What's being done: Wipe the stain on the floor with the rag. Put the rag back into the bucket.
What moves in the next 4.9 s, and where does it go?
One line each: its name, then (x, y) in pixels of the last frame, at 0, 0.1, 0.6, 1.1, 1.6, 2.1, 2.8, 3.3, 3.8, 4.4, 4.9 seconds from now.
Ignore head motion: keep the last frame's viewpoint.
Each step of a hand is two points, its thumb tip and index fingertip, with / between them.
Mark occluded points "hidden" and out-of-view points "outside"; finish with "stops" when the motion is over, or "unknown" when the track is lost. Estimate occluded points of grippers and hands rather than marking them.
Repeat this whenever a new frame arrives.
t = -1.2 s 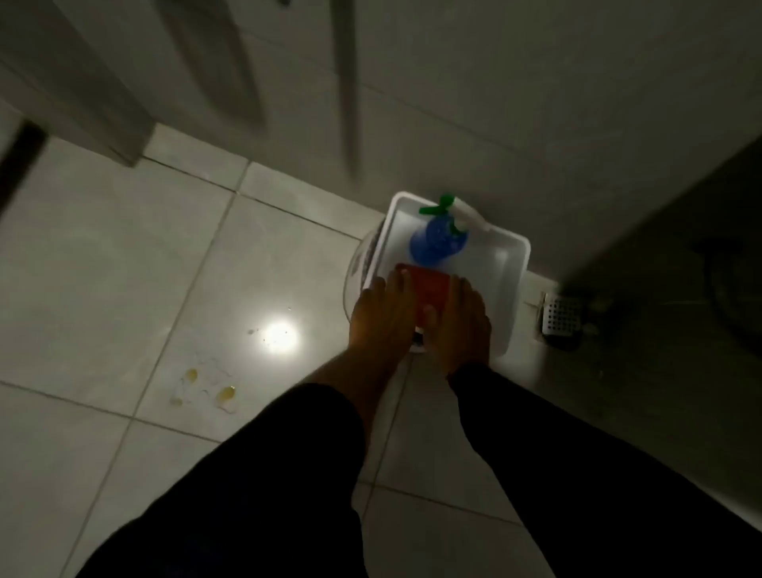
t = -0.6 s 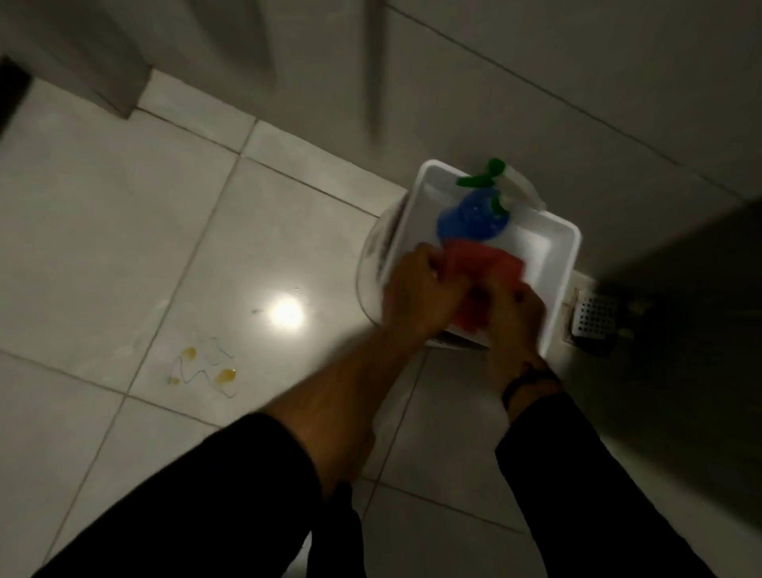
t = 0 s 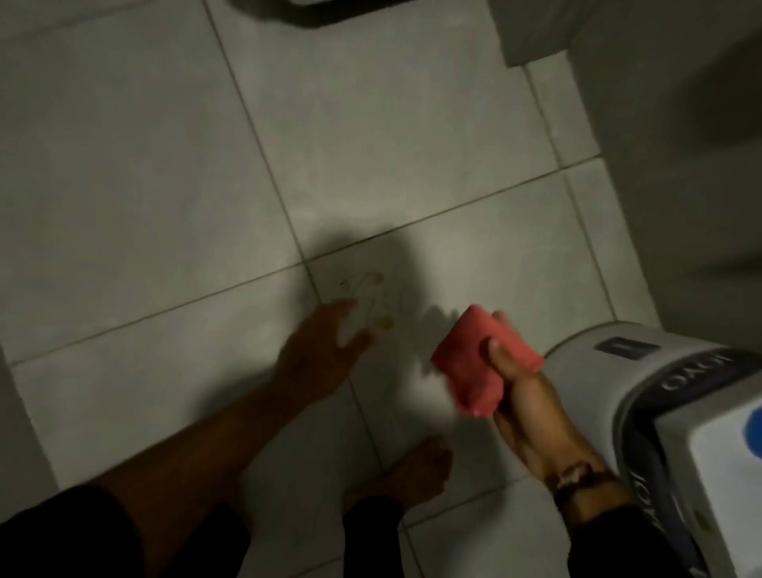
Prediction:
red rag: (480, 358) (475, 317) (401, 242) (376, 253) (382, 266) (352, 312) (312, 270) (328, 319) (389, 359) (449, 285) (357, 393)
left hand: (375, 330)/(358, 303) (323, 316)/(303, 287) (291, 316)/(275, 281) (289, 317)/(275, 282) (288, 317)/(273, 282) (287, 316)/(274, 282) (284, 316)/(273, 282) (285, 317)/(272, 284) (286, 316)/(273, 283) (286, 317)/(275, 283) (337, 351)/(341, 337)
right hand: (489, 342)/(492, 322) (477, 302)/(486, 281) (377, 244)/(409, 222) (345, 263)/(368, 233) (365, 279)/(383, 250) (332, 343)/(343, 311) (303, 291)/(297, 256) (326, 330)/(325, 296) (377, 371)/(375, 337) (423, 288)/(448, 268) (366, 380)/(359, 364)

